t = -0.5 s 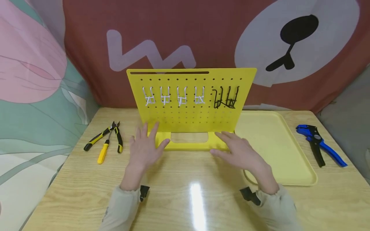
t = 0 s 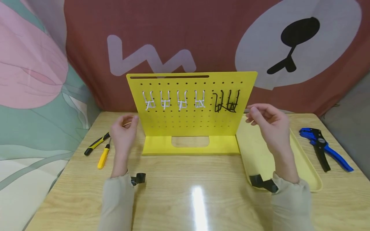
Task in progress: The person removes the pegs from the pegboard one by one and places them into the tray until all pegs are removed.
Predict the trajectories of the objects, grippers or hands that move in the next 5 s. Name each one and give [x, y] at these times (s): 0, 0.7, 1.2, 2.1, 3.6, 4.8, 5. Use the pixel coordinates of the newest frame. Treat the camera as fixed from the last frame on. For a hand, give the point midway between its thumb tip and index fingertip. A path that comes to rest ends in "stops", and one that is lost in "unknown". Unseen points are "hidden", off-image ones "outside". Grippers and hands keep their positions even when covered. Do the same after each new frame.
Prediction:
black wire peg hook: [232, 103] [232, 103] [232, 103] [233, 102] [238, 100] [250, 121] [253, 124]
right hand: [250, 110] [243, 106] [238, 106] [235, 107] [242, 109] [261, 122] [263, 123]

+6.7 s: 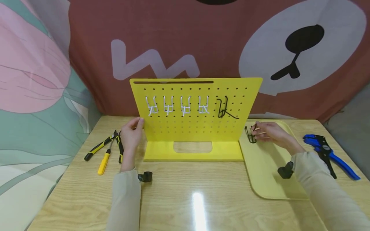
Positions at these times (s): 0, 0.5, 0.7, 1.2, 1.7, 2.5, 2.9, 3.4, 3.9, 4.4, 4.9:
black wire peg hook: [223, 108] [223, 108] [223, 108] [223, 108] [223, 108] [220, 108] [219, 108] [219, 108] [220, 108] [230, 121] [240, 128]
right hand: [256, 127] [263, 122] [267, 119] [251, 129] [243, 123] [237, 118] [233, 118] [230, 118] [232, 120] [244, 125] [255, 131]

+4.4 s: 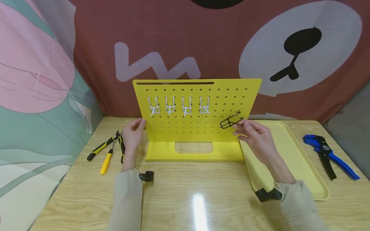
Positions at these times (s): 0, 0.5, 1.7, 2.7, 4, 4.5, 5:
black wire peg hook: [230, 121] [240, 129] [271, 124] [265, 135] stops
right hand: [244, 125] [255, 130] [286, 120] [275, 128] [271, 127] [275, 121] [238, 129]

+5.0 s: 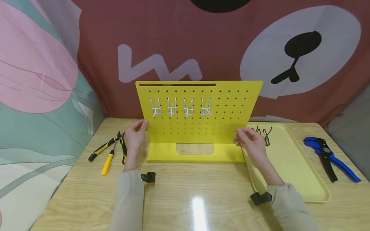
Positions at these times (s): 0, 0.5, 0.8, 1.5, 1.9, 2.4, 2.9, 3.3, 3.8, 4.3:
white wire peg hook: [206, 108] [206, 108] [206, 108] [206, 108] [206, 108] [205, 108] [206, 108] [211, 112] [217, 121] [228, 129]
right hand: [239, 130] [221, 119] [217, 112] [210, 112] [209, 112] [208, 112] [211, 113] [217, 115] [226, 118] [239, 125]

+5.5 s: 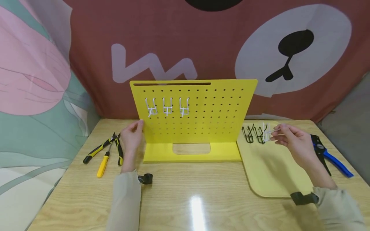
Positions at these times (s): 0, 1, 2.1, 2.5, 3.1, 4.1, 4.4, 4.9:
white wire peg hook: [267, 133] [274, 138] [271, 137] stops
right hand: [280, 128] [284, 132] [277, 129] [276, 121] [227, 136] [186, 116] [182, 115] [181, 114]

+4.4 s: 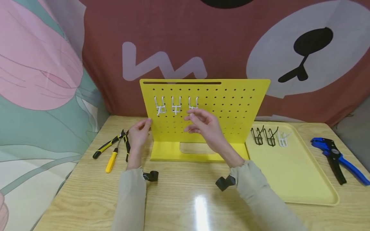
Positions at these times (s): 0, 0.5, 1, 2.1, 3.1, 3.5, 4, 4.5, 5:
white wire peg hook: [193, 105] [193, 105] [190, 107] [207, 132] [253, 152] [264, 157] stops
right hand: [190, 115] [190, 113] [190, 114] [214, 129] [260, 145] [270, 149] [270, 152] [270, 152] [273, 145]

